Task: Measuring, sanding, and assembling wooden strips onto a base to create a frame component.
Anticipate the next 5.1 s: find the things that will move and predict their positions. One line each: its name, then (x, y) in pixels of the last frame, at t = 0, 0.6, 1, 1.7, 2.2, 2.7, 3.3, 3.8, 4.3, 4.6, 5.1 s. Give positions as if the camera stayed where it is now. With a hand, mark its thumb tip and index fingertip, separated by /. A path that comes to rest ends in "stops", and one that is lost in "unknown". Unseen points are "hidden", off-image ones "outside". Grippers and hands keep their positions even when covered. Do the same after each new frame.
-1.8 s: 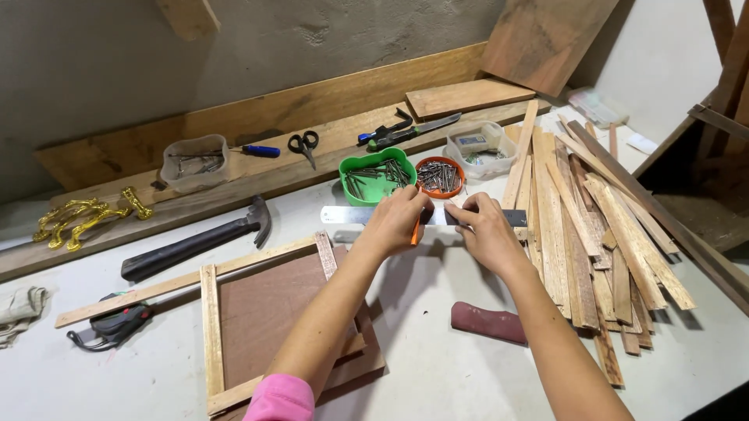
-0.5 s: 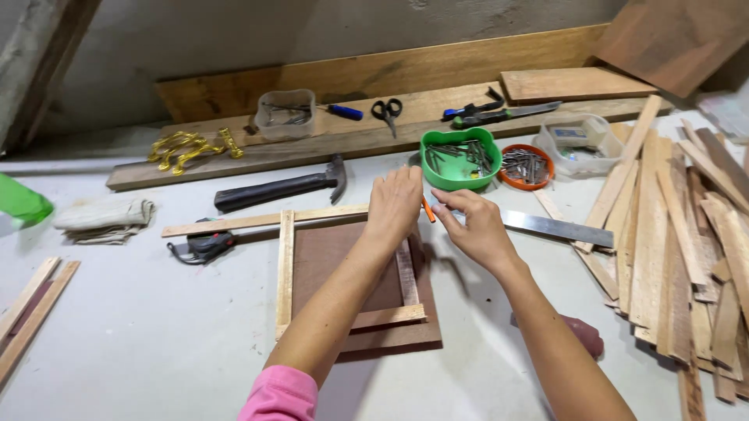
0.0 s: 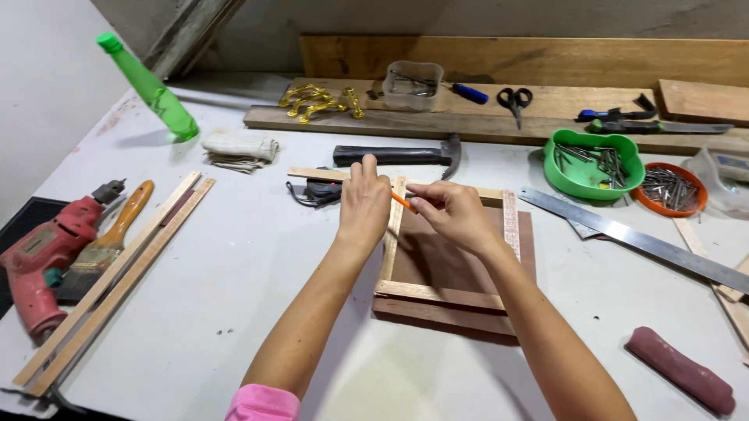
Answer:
orange pencil: (400, 200) (328, 216) (330, 223) (323, 217) stops
left hand: (380, 192)/(380, 192) (300, 219)/(306, 213) (301, 228)/(306, 224) (497, 218)/(489, 217) (648, 194)/(660, 193) (675, 176)/(676, 173) (680, 167)/(680, 167) (677, 178)/(680, 173) (689, 173)/(690, 170) (694, 172)/(696, 170) (653, 189)/(645, 188)
right hand: (413, 202)/(407, 186) (341, 218)/(324, 211) (336, 222)/(327, 217) (506, 228)/(506, 212) (697, 214)/(681, 194) (724, 193)/(708, 178) (729, 188)/(713, 176) (719, 188)/(710, 173) (722, 188)/(717, 167) (711, 184)/(713, 163) (663, 203)/(673, 179)

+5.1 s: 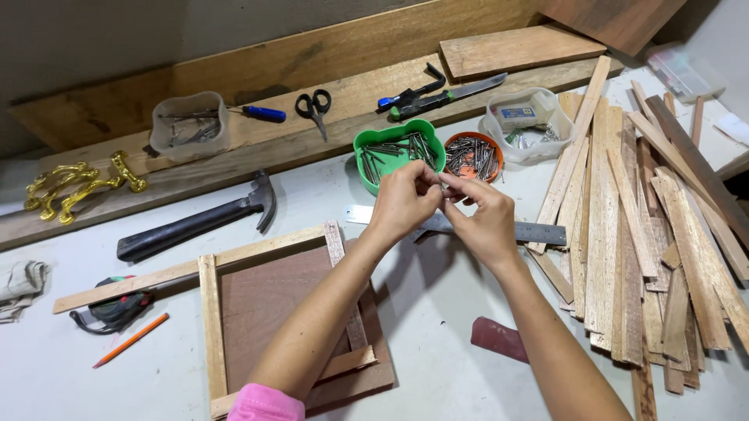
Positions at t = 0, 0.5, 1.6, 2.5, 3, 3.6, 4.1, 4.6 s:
black-handled claw hammer: (199, 223) (199, 223) (199, 223) (196, 215) (155, 269) outside outside (212, 420)
small nail: (442, 187) (386, 252) (240, 261) (238, 196) (268, 228) (327, 343) (342, 359) (337, 373)
pale wooden crosspiece strip: (325, 368) (325, 368) (325, 368) (325, 368) (325, 368) (325, 368) (325, 368) (316, 342)
left hand: (436, 185)/(430, 185) (380, 254)/(379, 251) (227, 255)/(226, 248) (231, 213)/(240, 196) (204, 238)/(207, 219) (248, 388)/(231, 378) (258, 403)/(261, 388) (243, 402)/(252, 391)
right hand: (446, 199)/(444, 174) (390, 261)/(391, 252) (243, 255)/(232, 244) (251, 200)/(238, 193) (281, 228)/(262, 221) (334, 351)/(324, 334) (355, 360)/(339, 353) (343, 392)/(333, 364)

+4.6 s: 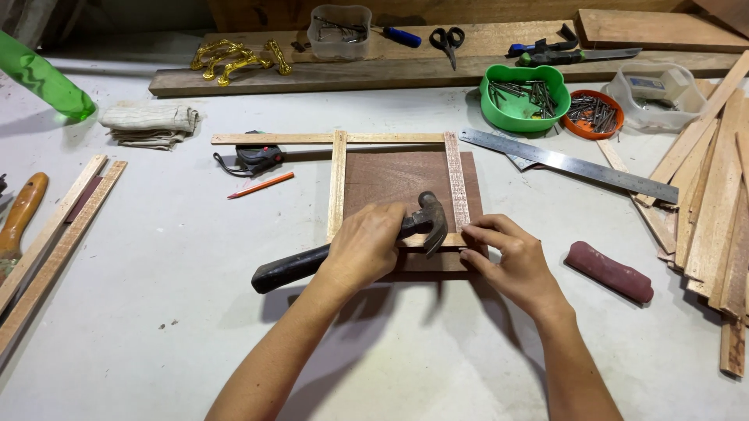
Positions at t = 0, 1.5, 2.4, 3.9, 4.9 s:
black-handled claw hammer: (348, 248) (374, 240) (378, 237) (385, 234) (387, 247)
small nail: (463, 237) hidden hidden (470, 219) (470, 222)
pale wooden crosspiece strip: (413, 241) (406, 229) (406, 229) (369, 219) (369, 219)
left hand: (379, 240)/(390, 231) (415, 234)/(421, 219) (422, 226)/(428, 219) (460, 214)/(447, 197) (458, 217)/(446, 208)
right hand: (465, 254)/(462, 229) (471, 238)/(465, 218) (475, 225)/(473, 209) (470, 224)/(490, 209) (469, 224)/(493, 211)

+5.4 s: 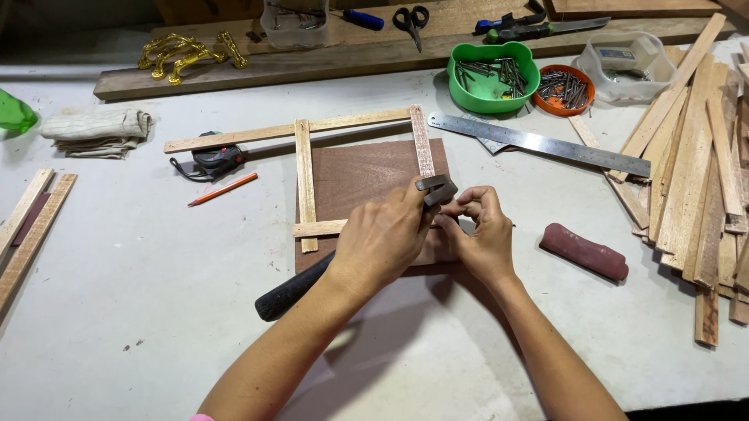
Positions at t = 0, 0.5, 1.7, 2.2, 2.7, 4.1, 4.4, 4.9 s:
black-handled claw hammer: (355, 248) (347, 250) (338, 255) (357, 252) (351, 256) (152, 284) (45, 281) outside
left hand: (422, 213)/(413, 199) (422, 210)/(408, 202) (413, 210)/(395, 201) (436, 215)/(418, 204) (422, 218)/(410, 208) (256, 230)/(252, 193) (155, 227)/(150, 192) (93, 220)/(85, 198)
right hand: (439, 217)/(461, 201) (442, 216)/(460, 201) (441, 225)/(450, 180) (439, 225)/(460, 173) (437, 225)/(454, 174) (291, 232)/(261, 194) (192, 240)/(146, 193) (121, 229)/(85, 190)

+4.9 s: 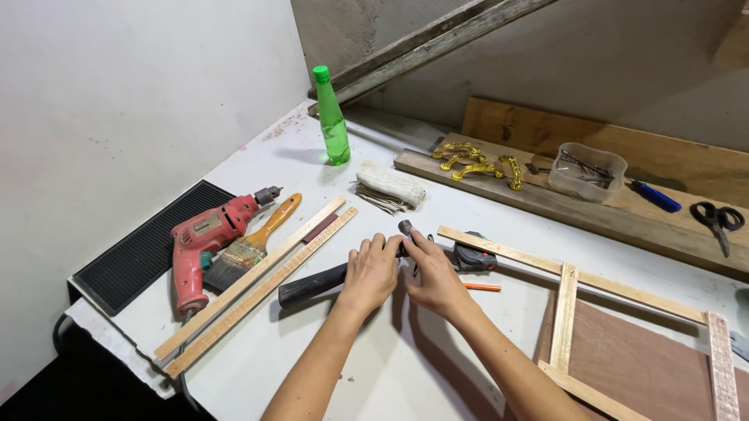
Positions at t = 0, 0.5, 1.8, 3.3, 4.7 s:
black-handled claw hammer: (349, 272) (342, 270) (360, 240) stops
left hand: (395, 259)/(399, 241) (385, 252)/(389, 238) (641, 388)/(648, 370) outside outside
right hand: (408, 276)/(405, 237) (401, 270)/(395, 234) (640, 420)/(659, 372) outside outside

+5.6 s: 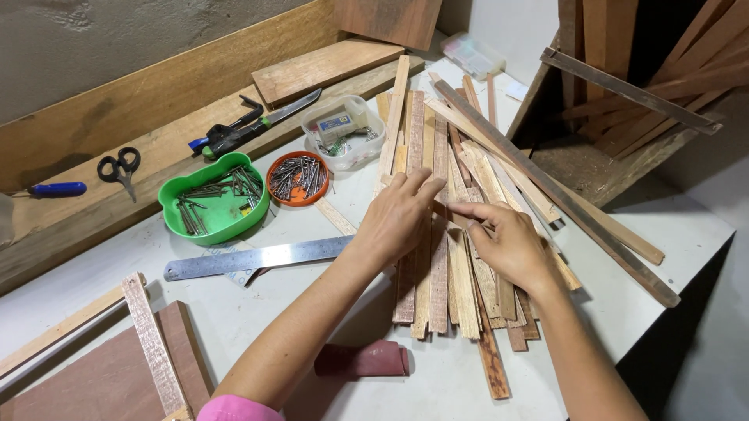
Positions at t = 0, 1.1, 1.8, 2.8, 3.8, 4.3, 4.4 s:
maroon sandpaper roll: (363, 359) (363, 359) (363, 359) (333, 368) outside outside outside
short pale wooden strip: (447, 210) (416, 254) (359, 355) (309, 360) outside outside outside
left hand: (423, 208)/(433, 188) (393, 270)/(393, 255) (363, 402)/(347, 362) outside/(311, 404) outside outside outside
right hand: (468, 228)/(454, 211) (438, 257)/(431, 240) (383, 353)/(366, 333) (354, 369)/(342, 350) outside outside outside

